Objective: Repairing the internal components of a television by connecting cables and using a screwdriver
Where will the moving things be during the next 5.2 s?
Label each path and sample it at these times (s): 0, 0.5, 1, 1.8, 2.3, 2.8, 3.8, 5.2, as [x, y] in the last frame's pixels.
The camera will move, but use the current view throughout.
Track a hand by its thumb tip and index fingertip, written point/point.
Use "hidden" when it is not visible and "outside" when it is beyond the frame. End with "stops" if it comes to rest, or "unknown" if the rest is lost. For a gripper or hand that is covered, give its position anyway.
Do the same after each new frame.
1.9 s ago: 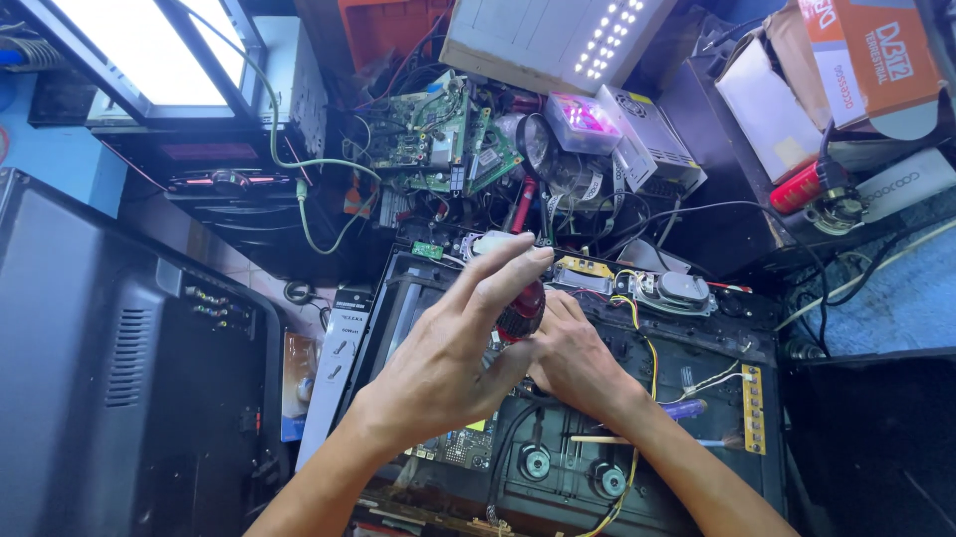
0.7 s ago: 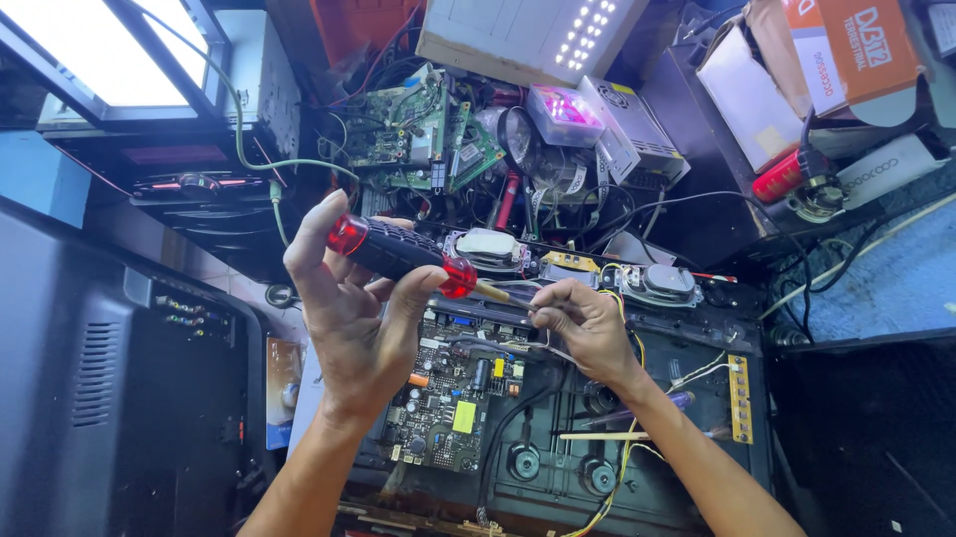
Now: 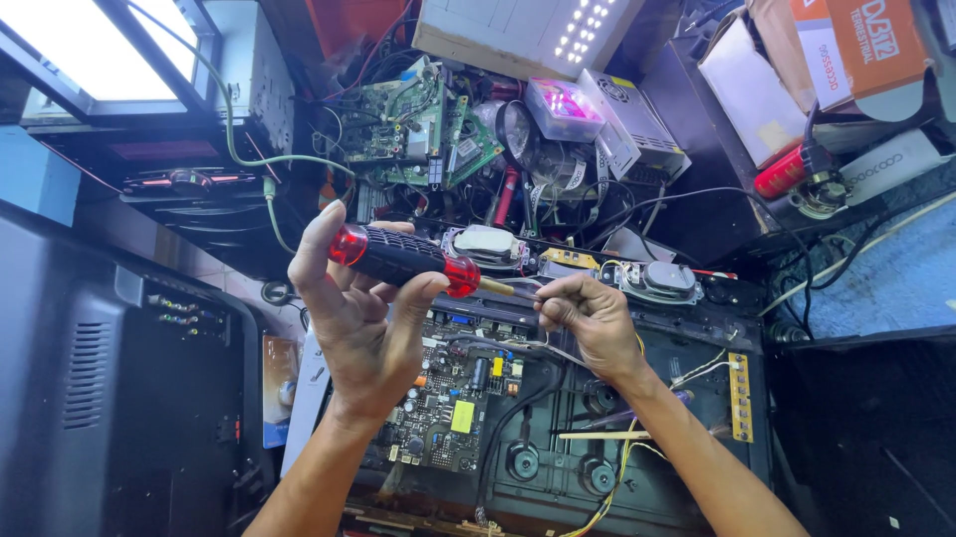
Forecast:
red and black screwdriver: [430, 265] [437, 270] [454, 277] [381, 248] [376, 250] [376, 249] [358, 251] [373, 257]
thin grey cable: [530, 345] [530, 345] [530, 345] [530, 345] [494, 339] [493, 333] [566, 353] [534, 334]
left hand: [438, 280]/[337, 217] [435, 288]/[339, 230] [450, 300]/[369, 241] [351, 244]/[272, 204] [351, 245]/[272, 204] [355, 243]/[270, 201] [342, 252]/[234, 201] [370, 268]/[264, 204]
right hand: [545, 307]/[543, 294] [567, 294]/[555, 289] [565, 295]/[556, 289] [529, 342]/[533, 316] [490, 350]/[502, 337] [497, 337]/[499, 329] [505, 358]/[466, 328] [415, 379]/[467, 333]

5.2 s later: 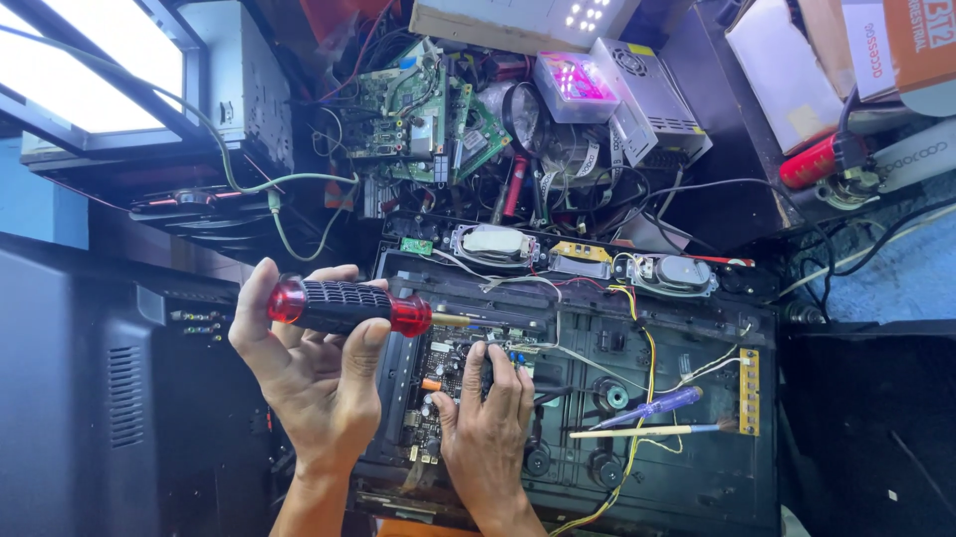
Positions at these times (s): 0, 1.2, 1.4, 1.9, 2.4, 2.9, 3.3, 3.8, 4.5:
red and black screwdriver: [382, 312] [440, 338] [444, 338] [439, 340] [441, 332] [445, 328] [444, 329] [447, 332] [474, 345]
left hand: [381, 323]/[271, 270] [458, 371]/[401, 305] [463, 371]/[396, 317] [456, 369]/[415, 310] [459, 359]/[423, 300] [460, 354]/[424, 293] [460, 353]/[427, 293] [464, 361]/[422, 298] [485, 374]/[440, 313]
right hand: [431, 390]/[479, 345] [467, 392]/[484, 353] [469, 396]/[481, 359] [455, 393]/[480, 353] [450, 388]/[481, 349] [448, 389]/[479, 349] [446, 390]/[479, 348] [441, 390]/[479, 349] [467, 395]/[482, 362]

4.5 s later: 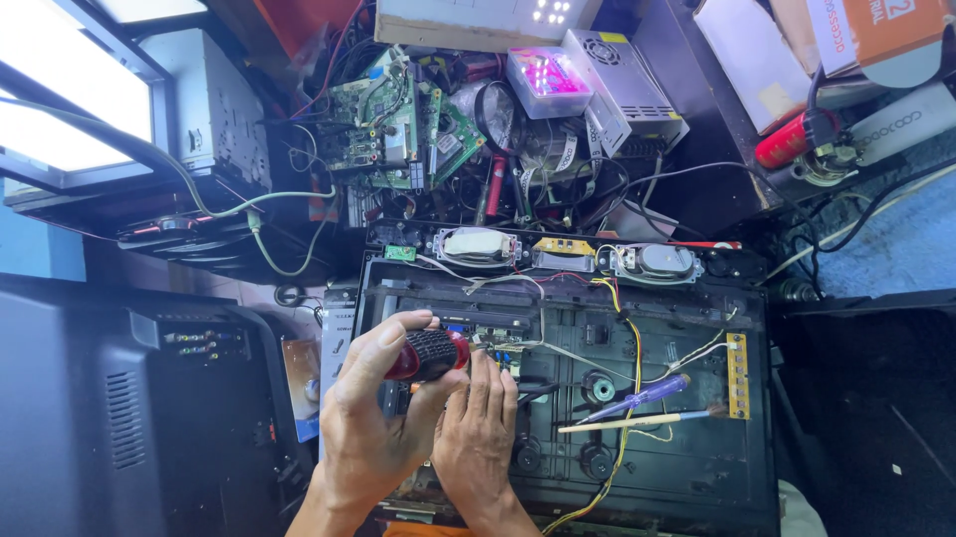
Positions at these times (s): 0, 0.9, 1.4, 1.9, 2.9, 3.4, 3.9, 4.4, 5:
red and black screwdriver: [438, 354] [453, 346] [447, 330] [452, 333] [498, 342] [473, 347] [456, 355] [460, 352] [477, 357]
left hand: [454, 381]/[397, 327] [472, 369]/[427, 319] [467, 352]/[411, 291] [470, 356]/[419, 290] [507, 365]/[517, 303] [505, 378]/[483, 310] [493, 377]/[489, 341] [471, 380]/[499, 343] [491, 365]/[499, 328]
right hand: [451, 398]/[465, 364] [453, 407]/[472, 362] [441, 402]/[464, 355] [441, 404]/[464, 355] [424, 402]/[454, 351] [419, 402]/[461, 355] [438, 410]/[463, 365] [437, 399]/[457, 363] [448, 410]/[465, 368]

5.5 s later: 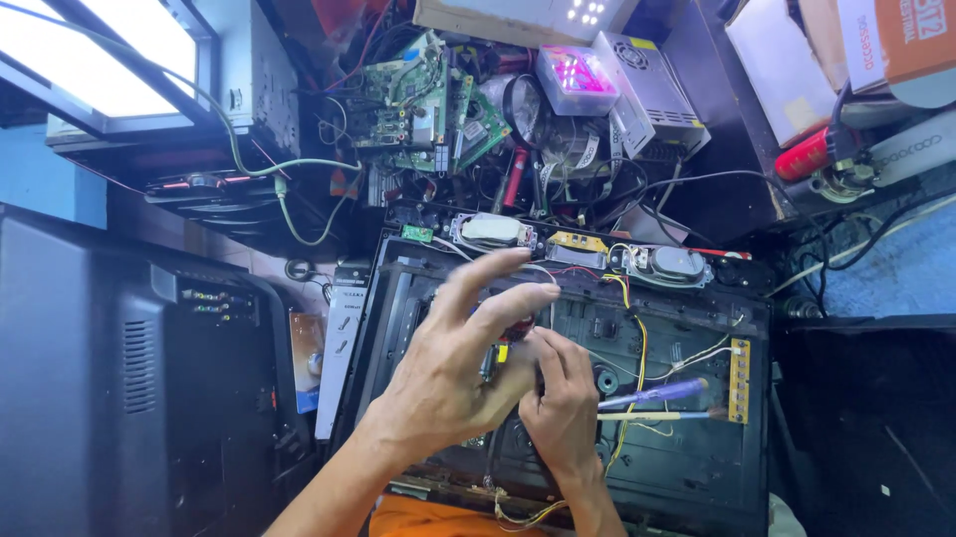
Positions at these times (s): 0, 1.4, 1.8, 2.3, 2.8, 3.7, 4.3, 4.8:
red and black screwdriver: [515, 325] [504, 315] [507, 313] [511, 337] [510, 318] [467, 237] [599, 236] [582, 263]
left hand: [524, 345]/[549, 292] [542, 335]/[538, 289] [523, 326]/[538, 279] [523, 334]/[544, 290] [546, 317]/[548, 275] [415, 199]/[402, 201] [587, 216]/[551, 207] [571, 276]/[565, 244]
right hand: [536, 366]/[529, 334] [567, 309]/[560, 293] [565, 299]/[557, 284] [563, 300]/[553, 287] [557, 304]/[553, 291] [599, 266]/[594, 264] [691, 256]/[677, 250] [675, 261]/[667, 258]

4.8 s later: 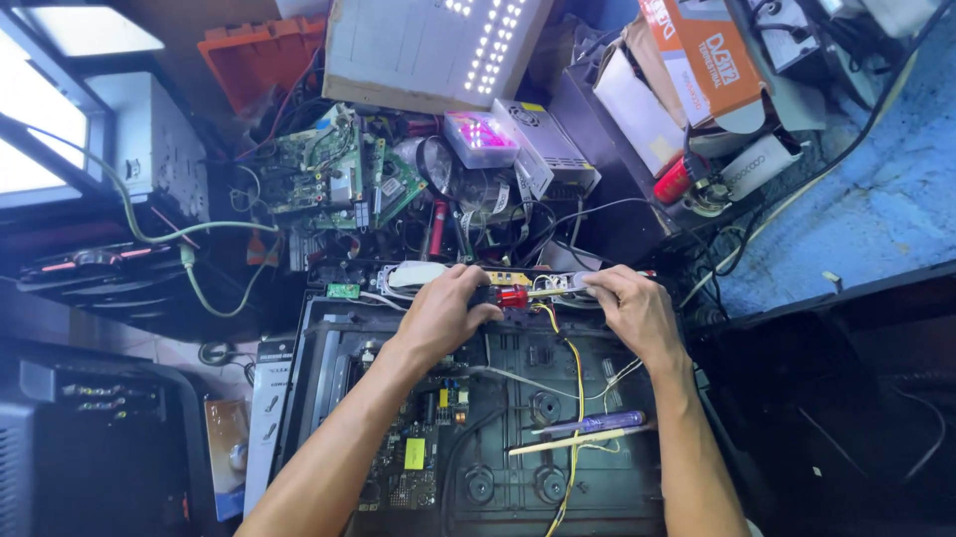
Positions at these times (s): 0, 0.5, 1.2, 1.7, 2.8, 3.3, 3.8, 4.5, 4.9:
thin grey cable: [482, 368] [482, 368] [475, 370] [464, 365] [465, 371] [463, 364] [457, 368] stops
left hand: [497, 312]/[486, 283] [428, 265]/[431, 260] [380, 384]/[384, 378] [386, 382]/[388, 375] [394, 386]/[389, 375] [396, 386]/[392, 375] [396, 388]/[392, 375] [391, 388]/[389, 370] [387, 385]/[386, 375]
right hand: [588, 285]/[581, 284] [586, 286]/[582, 278] [490, 380]/[481, 361] [474, 365]/[467, 365] [479, 373]/[474, 372] [474, 364]/[473, 362] [474, 363]/[467, 366] [475, 366]/[466, 371] [478, 369]/[464, 373]

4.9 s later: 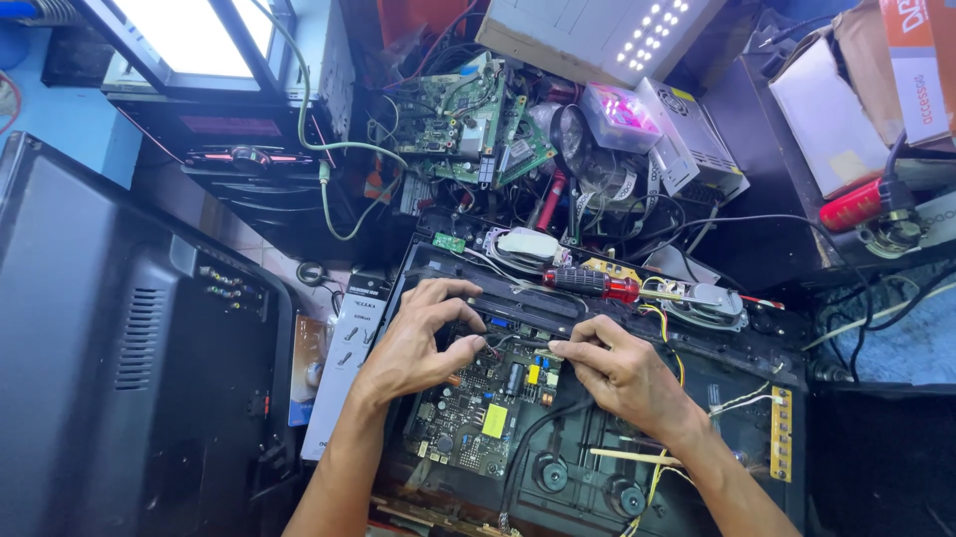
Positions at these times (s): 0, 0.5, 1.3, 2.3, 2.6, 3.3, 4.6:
thin grey cable: [541, 345] [528, 340] [521, 338] [546, 346] [552, 344] [547, 345] [553, 351]
left hand: [480, 345]/[480, 335] [484, 343]/[480, 339] [480, 344]/[484, 337] [491, 351]/[486, 337] [491, 353]/[487, 337] [490, 352]/[492, 331] [513, 364]/[524, 353]
right hand: [575, 354]/[559, 354] [551, 368]/[526, 346] [538, 378]/[520, 343] [561, 348]/[553, 344] [568, 347]/[562, 342] [578, 358]/[561, 358] [589, 354]/[569, 351]

